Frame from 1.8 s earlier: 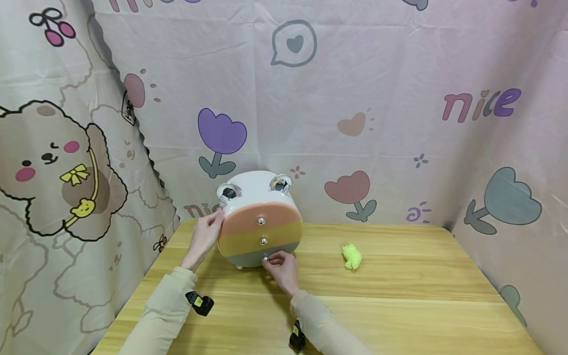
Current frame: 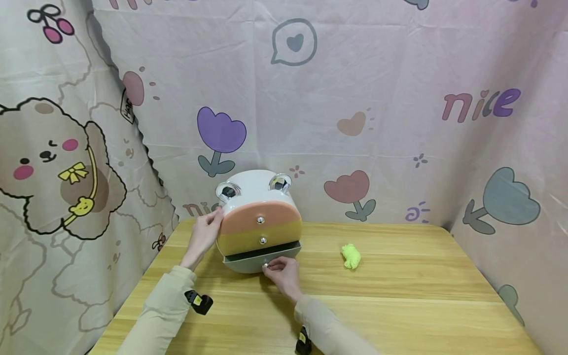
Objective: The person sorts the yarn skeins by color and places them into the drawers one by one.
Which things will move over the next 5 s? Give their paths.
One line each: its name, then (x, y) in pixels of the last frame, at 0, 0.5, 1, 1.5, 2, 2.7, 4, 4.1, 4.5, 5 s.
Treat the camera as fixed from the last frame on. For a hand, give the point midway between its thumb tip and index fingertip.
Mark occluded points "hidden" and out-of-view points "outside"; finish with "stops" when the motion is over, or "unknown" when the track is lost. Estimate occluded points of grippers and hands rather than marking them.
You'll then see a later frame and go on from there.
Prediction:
gray-green drawer with silver knob: (261, 261) (262, 265) (263, 269) (263, 271) stops
right hand: (258, 271) (261, 277) (261, 282) (263, 285) (263, 287) (264, 289) (266, 288) (268, 288) (275, 288) (292, 280)

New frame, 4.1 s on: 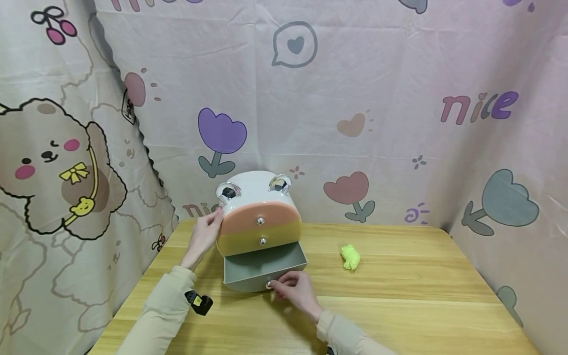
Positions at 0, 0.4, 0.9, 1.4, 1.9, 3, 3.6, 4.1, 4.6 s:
right hand: (268, 288) (275, 289) (291, 281) (319, 262) (346, 251) (353, 257) (349, 258) stops

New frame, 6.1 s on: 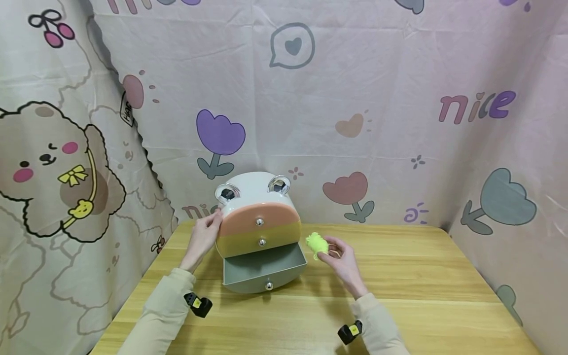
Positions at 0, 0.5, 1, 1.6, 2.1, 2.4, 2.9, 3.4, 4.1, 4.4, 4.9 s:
yellow-green yarn skein: (317, 244) (299, 246) (283, 263) (262, 260) stops
right hand: (315, 248) (297, 250) (291, 249) (293, 251) (294, 258) (292, 266) (281, 281) (273, 288) (265, 290) stops

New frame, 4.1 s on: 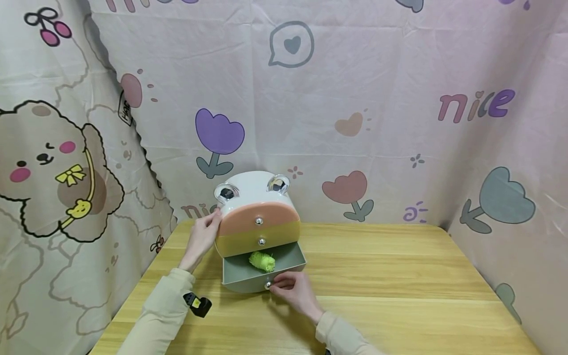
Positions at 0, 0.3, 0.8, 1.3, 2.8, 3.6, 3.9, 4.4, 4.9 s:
gray-green drawer with silver knob: (263, 276) (263, 276) (263, 276) (262, 275) (261, 266) (259, 261) stops
right hand: (265, 290) (263, 291) (262, 292) (261, 291) (259, 277) (257, 269) (257, 267) stops

